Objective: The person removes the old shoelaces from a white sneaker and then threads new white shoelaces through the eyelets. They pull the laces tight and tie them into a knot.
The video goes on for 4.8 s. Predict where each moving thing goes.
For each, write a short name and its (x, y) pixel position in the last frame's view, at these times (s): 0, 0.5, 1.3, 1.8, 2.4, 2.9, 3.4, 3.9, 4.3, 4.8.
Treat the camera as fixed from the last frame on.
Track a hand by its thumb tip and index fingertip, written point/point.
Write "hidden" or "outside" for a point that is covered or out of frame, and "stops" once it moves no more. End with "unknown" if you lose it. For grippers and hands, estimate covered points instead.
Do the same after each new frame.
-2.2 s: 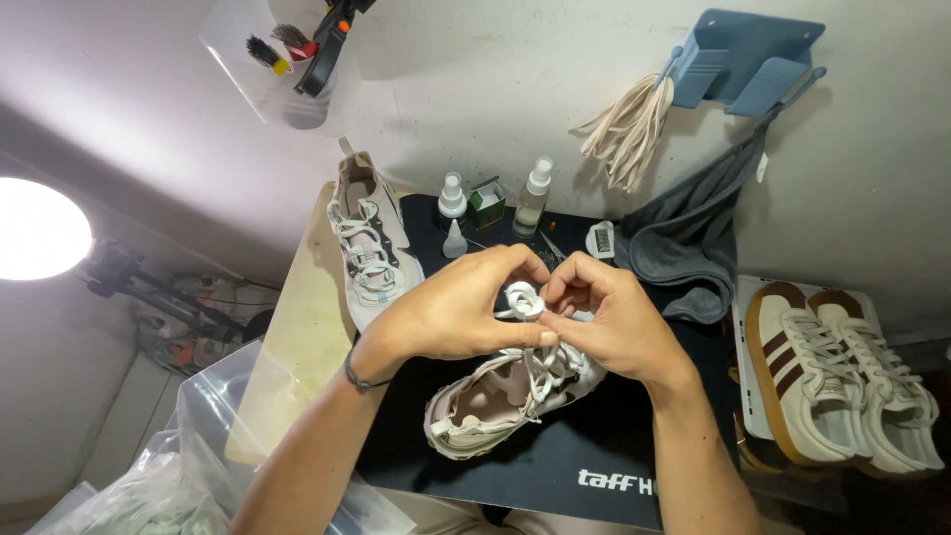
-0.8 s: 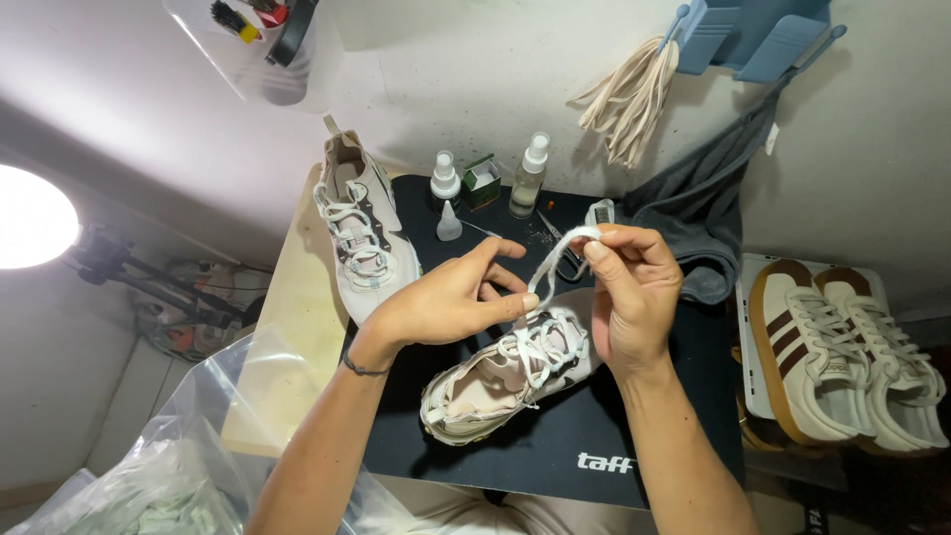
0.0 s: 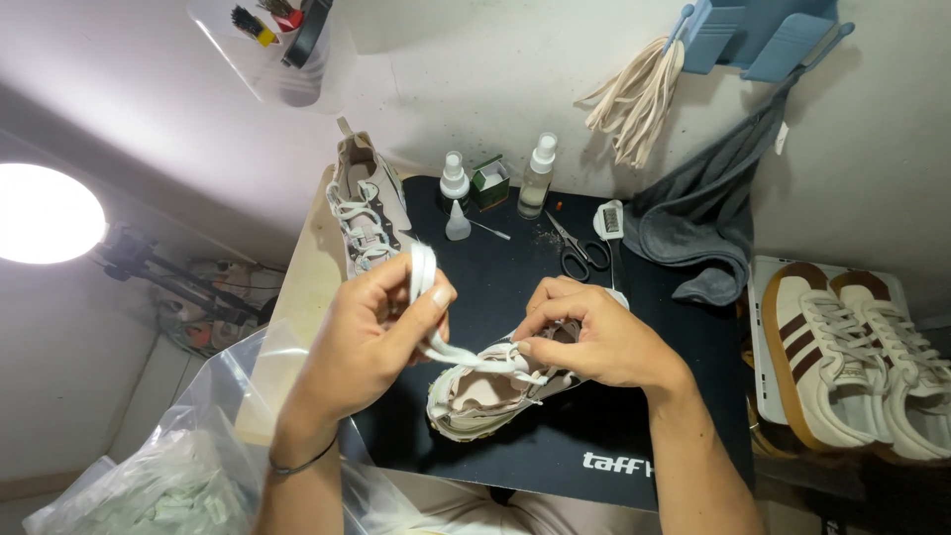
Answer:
white and beige sneaker: (517, 377) (515, 380) (523, 374) (521, 355) (521, 344) stops
white shoelace: (461, 354) (504, 360) (536, 333) (559, 320) (549, 306) (552, 312) (567, 316) (555, 326) (559, 316) (542, 328)
left hand: (450, 289)/(453, 309) (478, 314)/(468, 271) (567, 299)/(560, 301) (533, 327)/(527, 318) (546, 307)/(536, 311) (536, 319)/(535, 300) (541, 311)/(538, 315) (537, 323)/(534, 309) (528, 322)/(517, 317) (525, 314)/(514, 314)
right hand: (522, 351)/(517, 350) (531, 342)/(533, 350) (540, 323)/(546, 311) (574, 270)/(575, 281) (530, 328)/(536, 313) (534, 302)/(549, 312) (596, 246)/(601, 265) (543, 318)/(546, 304) (590, 284)/(596, 286) (532, 304)/(536, 314)

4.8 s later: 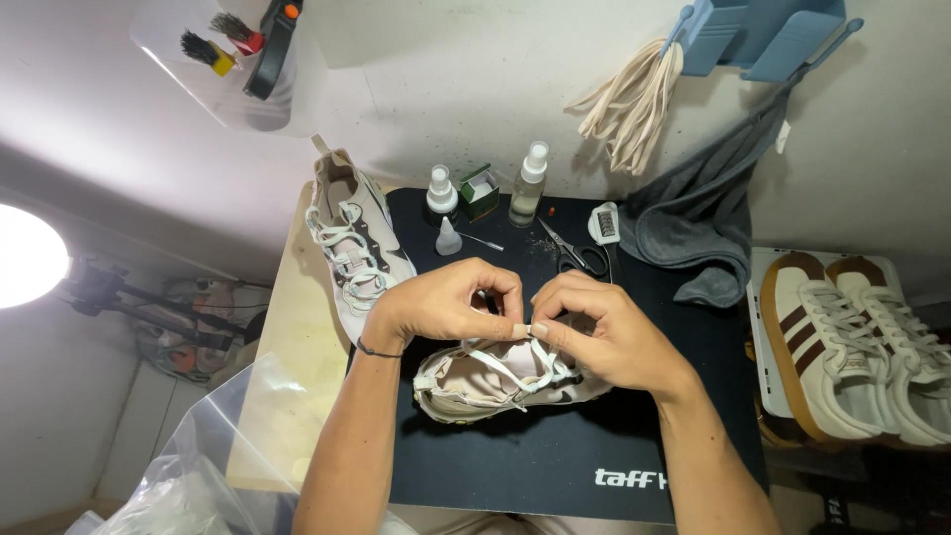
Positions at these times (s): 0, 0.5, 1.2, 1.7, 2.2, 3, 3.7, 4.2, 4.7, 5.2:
white shoelace: (545, 354) (551, 341) (545, 350) (555, 328) (554, 331) (566, 327) (573, 324) (560, 330) (575, 317) (555, 336)
left hand: (527, 341)/(515, 342) (518, 337)/(515, 332) (534, 386)/(527, 368) (553, 362)/(537, 362) (562, 361)/(541, 356) (544, 368)/(540, 375) (516, 368)/(528, 362) (514, 360)/(519, 331) (506, 349)/(498, 339) (522, 352)/(521, 339)
right hand: (534, 329)/(538, 339) (584, 325)/(577, 319) (551, 346)/(563, 352) (564, 317)/(588, 307) (546, 372)/(546, 372) (622, 287)/(631, 282) (630, 302)/(635, 309) (564, 364)/(557, 357) (627, 310)/(636, 319) (548, 351)/(554, 340)

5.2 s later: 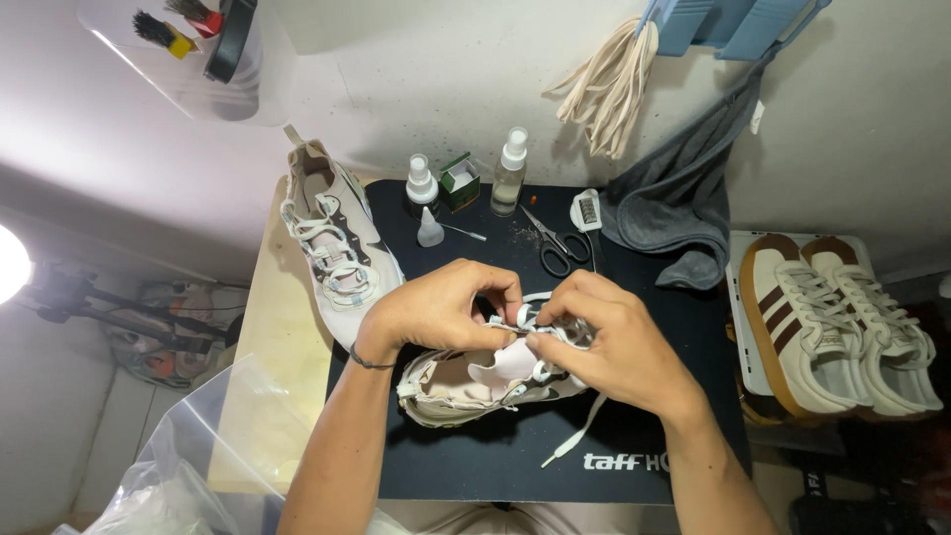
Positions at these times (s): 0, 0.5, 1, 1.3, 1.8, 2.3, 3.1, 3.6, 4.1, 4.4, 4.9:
white shoelace: (544, 324) (545, 318) (544, 316) (557, 317) (541, 334) (545, 338) (534, 344) (557, 337) (540, 345) (546, 339) (529, 337)
right hand: (538, 339)/(543, 328) (562, 317)/(563, 325) (540, 327)/(539, 326) (607, 290)/(599, 301) (537, 323)/(539, 326) (534, 328)/(535, 319) (532, 340)/(530, 336) (588, 314)/(585, 315) (535, 339)/(544, 341) (573, 318)/(581, 328) (530, 337)/(539, 342)

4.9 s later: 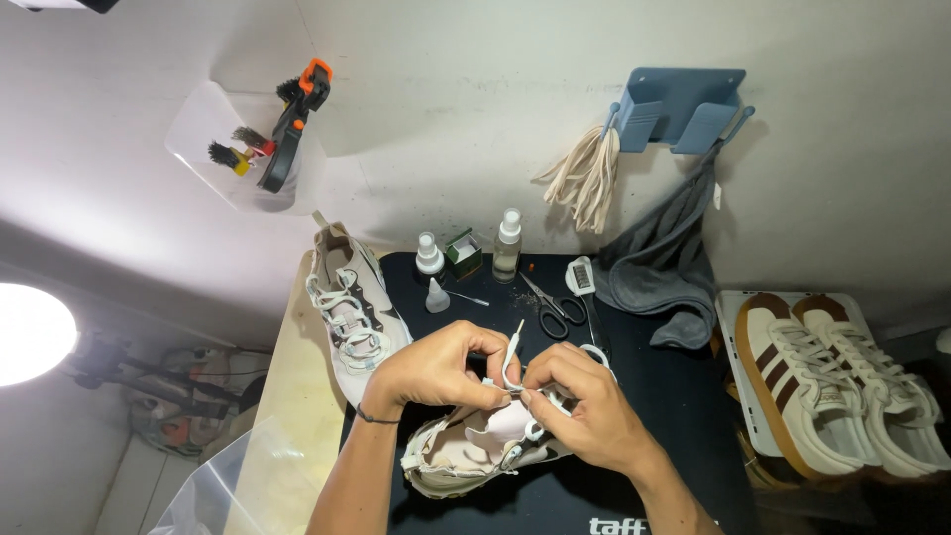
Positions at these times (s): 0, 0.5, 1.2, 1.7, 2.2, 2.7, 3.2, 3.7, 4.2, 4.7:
white shoelace: (523, 394) (554, 388) (537, 400) (543, 390) (536, 398) (530, 396) (528, 390) (524, 392) (523, 401) (527, 383)
left hand: (507, 402)/(492, 393) (497, 400)/(497, 393) (510, 405)/(512, 395) (520, 397)/(504, 393) (525, 450)/(510, 434) (514, 433)/(501, 431) (508, 415)/(497, 419) stops
right hand: (524, 394)/(533, 398) (617, 347)/(620, 354) (545, 392)/(550, 395) (555, 340)/(561, 320) (542, 376)/(554, 391) (543, 354)/(553, 373) (543, 356)/(553, 377) (532, 367)/(537, 383) (525, 399)/(520, 393) (526, 419)/(528, 412)

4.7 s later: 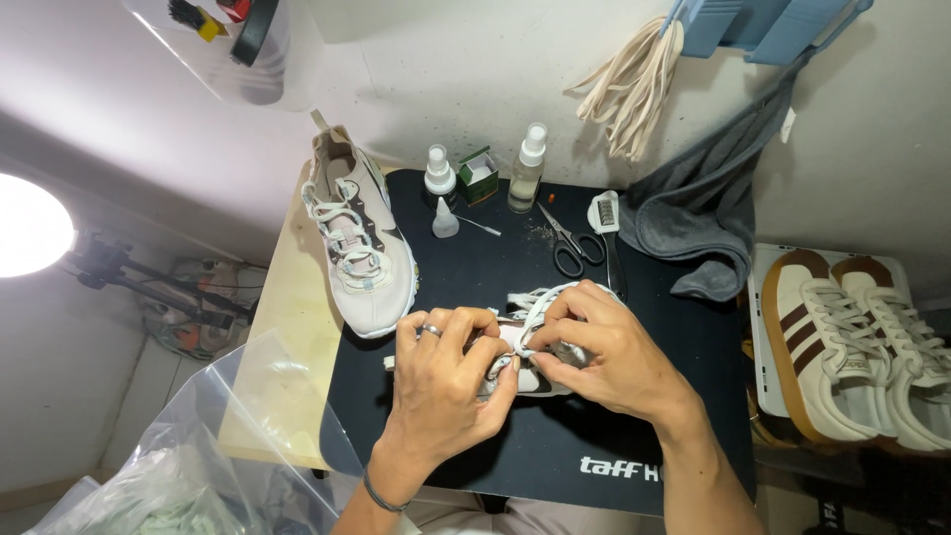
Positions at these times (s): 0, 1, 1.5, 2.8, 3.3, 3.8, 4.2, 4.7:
left hand: (510, 355)/(495, 357) (512, 370)/(502, 377) (516, 374)/(513, 371) (519, 370)/(513, 365) (517, 371)/(514, 365) (513, 367)/(508, 367) (511, 364)/(508, 361) (506, 360)/(507, 346)
right hand: (530, 357)/(533, 351) (570, 333)/(580, 338) (529, 365)/(534, 365) (568, 338)/(577, 342) (534, 361)/(539, 368) (586, 321)/(587, 323) (541, 344)/(548, 349) (560, 356)/(576, 369)

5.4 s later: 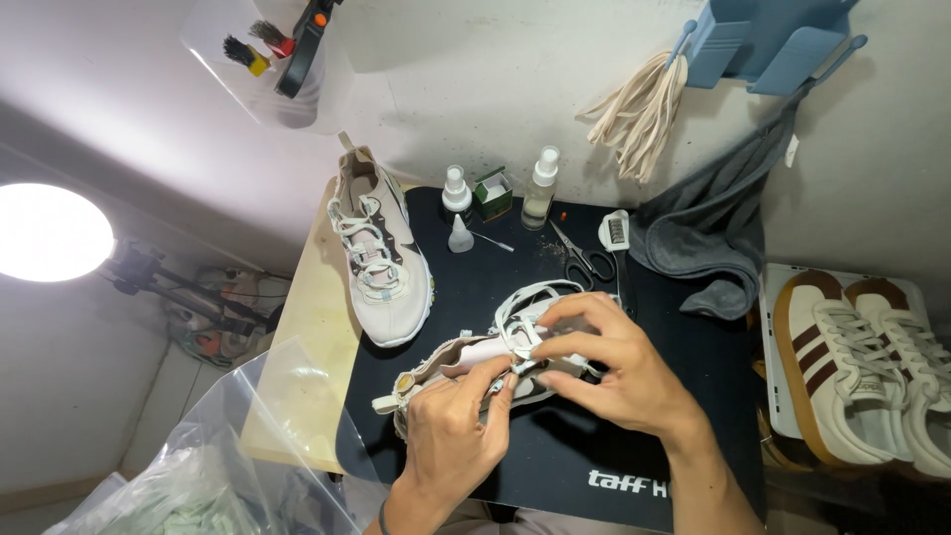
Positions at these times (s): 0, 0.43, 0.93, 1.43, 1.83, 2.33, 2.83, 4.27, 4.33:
white and beige sneaker: (496, 372) (500, 373) (501, 377) (501, 379) (505, 379) (510, 383) (508, 385) (494, 393) (494, 394)
white shoelace: (523, 327) (538, 341) (520, 326) (520, 337) (524, 334) (545, 339) (536, 353) (528, 305) (531, 296)
left hand: (506, 377)/(507, 361) (516, 393)/(513, 381) (488, 369)/(477, 340) (496, 389)/(468, 346) (516, 385)/(490, 334) (523, 390)/(505, 346) (521, 390)/(504, 343) (540, 291)/(539, 302) (543, 293)/(542, 301)
right hand: (544, 369)/(540, 353) (593, 349)/(596, 342) (523, 358)/(510, 348) (530, 343)/(527, 348) (533, 337)/(519, 336) (601, 292)/(581, 297) (554, 338)/(551, 344) (525, 342)/(523, 343) (528, 331)/(530, 335)

